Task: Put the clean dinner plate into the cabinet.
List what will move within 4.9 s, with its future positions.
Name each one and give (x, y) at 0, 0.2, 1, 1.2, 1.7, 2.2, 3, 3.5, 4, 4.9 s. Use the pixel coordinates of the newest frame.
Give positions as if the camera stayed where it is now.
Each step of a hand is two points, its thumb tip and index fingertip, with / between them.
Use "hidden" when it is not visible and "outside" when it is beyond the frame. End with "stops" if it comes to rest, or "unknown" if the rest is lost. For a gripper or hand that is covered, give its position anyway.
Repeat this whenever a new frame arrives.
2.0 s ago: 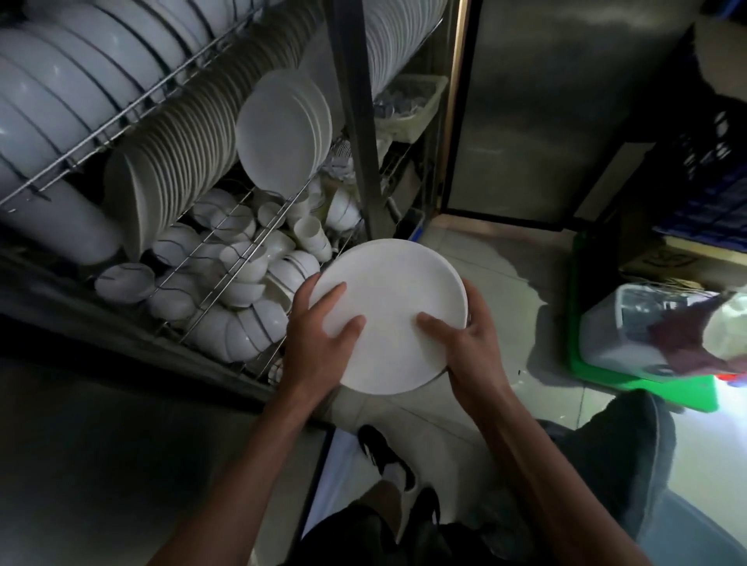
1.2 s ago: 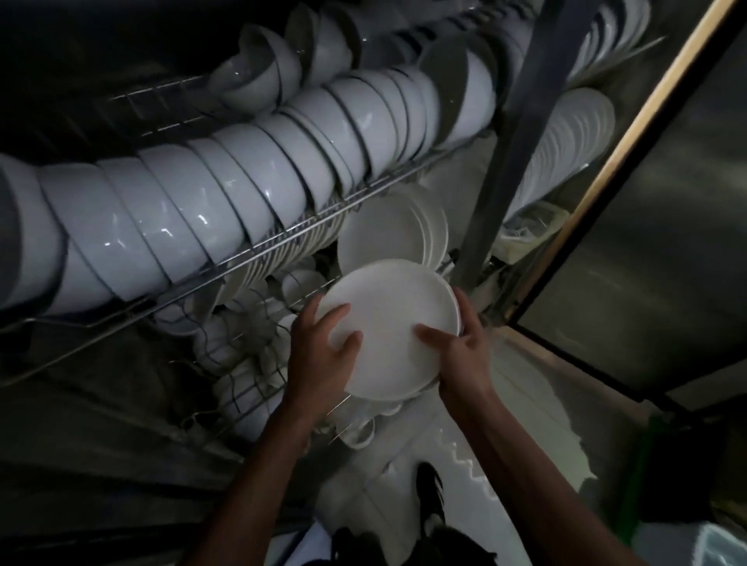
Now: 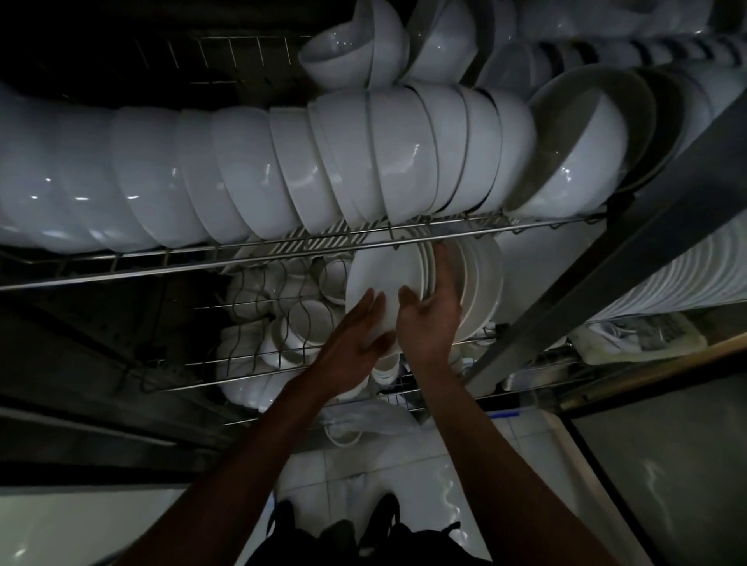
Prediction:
stack of white dinner plates: (391, 287) (385, 285) (374, 287) (374, 286) (373, 286) (376, 286) (376, 286) hidden hidden hidden
left hand: (391, 333)/(379, 293) (385, 335)/(374, 294) (372, 330)/(362, 297) (367, 327)/(360, 299) (360, 341)/(363, 320) (296, 363)/(294, 336) outside outside outside unknown
right hand: (407, 292)/(440, 244) (402, 298)/(434, 248) (395, 306)/(427, 255) (391, 303)/(428, 261) (401, 314)/(400, 278) (339, 341)/(331, 308) outside/(36, 565) outside outside unknown

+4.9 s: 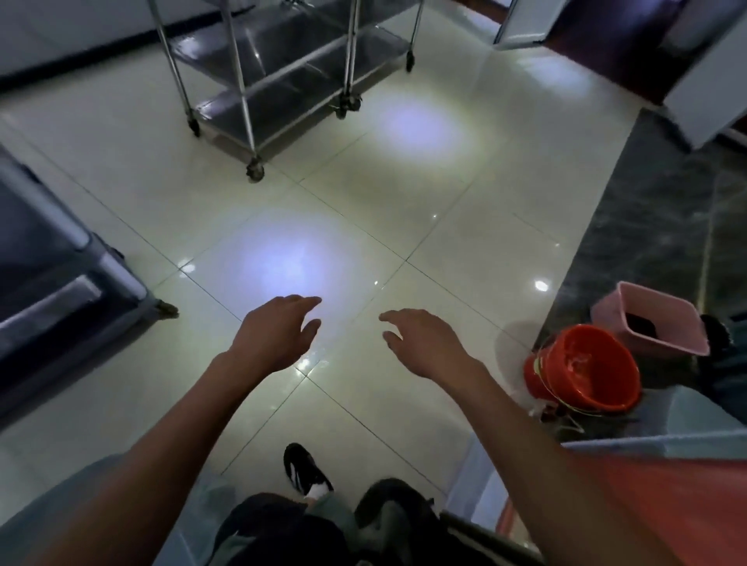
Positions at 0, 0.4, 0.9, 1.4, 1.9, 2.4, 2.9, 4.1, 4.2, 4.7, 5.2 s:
stack of white dinner plates: hidden outside outside outside outside outside outside outside outside outside (33, 89)
left hand: (317, 317)/(318, 295) (237, 248)/(234, 231) (118, 216)/(107, 206) outside outside outside outside outside outside outside outside
right hand: (388, 330)/(381, 314) (300, 241)/(293, 227) (181, 173)/(167, 163) outside outside outside outside outside outside outside (59, 81)/(96, 58)

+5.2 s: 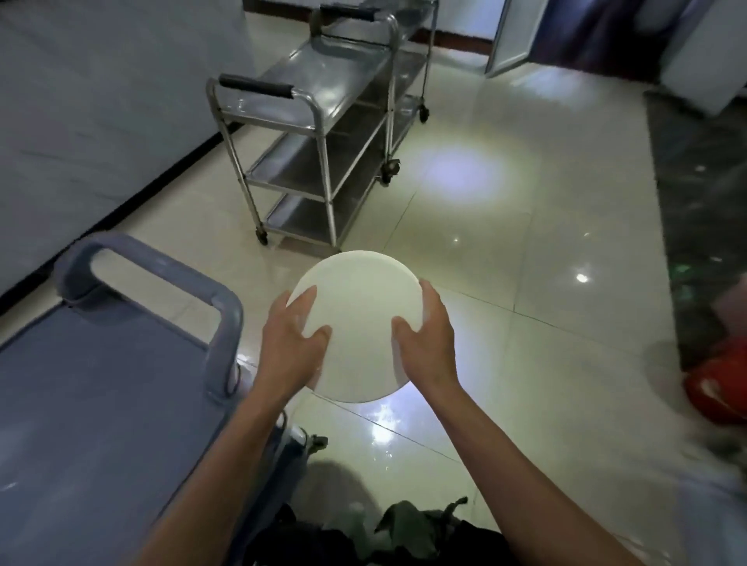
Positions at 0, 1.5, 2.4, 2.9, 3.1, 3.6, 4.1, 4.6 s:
stack of white dinner plates: (356, 327) outside outside hidden hidden hidden hidden hidden
left hand: (323, 323)/(310, 285) outside outside unknown
right hand: (401, 318)/(421, 279) outside outside unknown

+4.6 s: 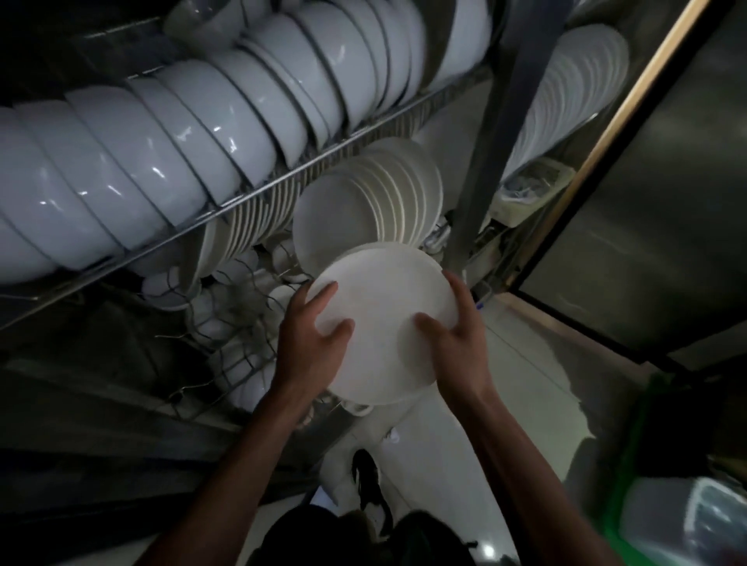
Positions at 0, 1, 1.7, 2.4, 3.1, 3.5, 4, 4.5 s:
stack of white dinner plates: (381, 323) (317, 254) (304, 251) (302, 250) (303, 254) (296, 258) (298, 257) (302, 259)
left hand: (347, 320)/(335, 283) (311, 281)/(301, 266) (324, 283)/(297, 260) (322, 283)/(294, 265) (314, 290)/(294, 270) (307, 301)/(288, 280) (311, 297)/(299, 277) (311, 308)/(297, 286)
right hand: (422, 313)/(444, 271) (350, 248)/(333, 193) (332, 243)/(320, 196) (330, 248)/(315, 196) (320, 252)/(318, 201) (321, 252)/(316, 206) (321, 257)/(313, 221) (340, 254)/(318, 237)

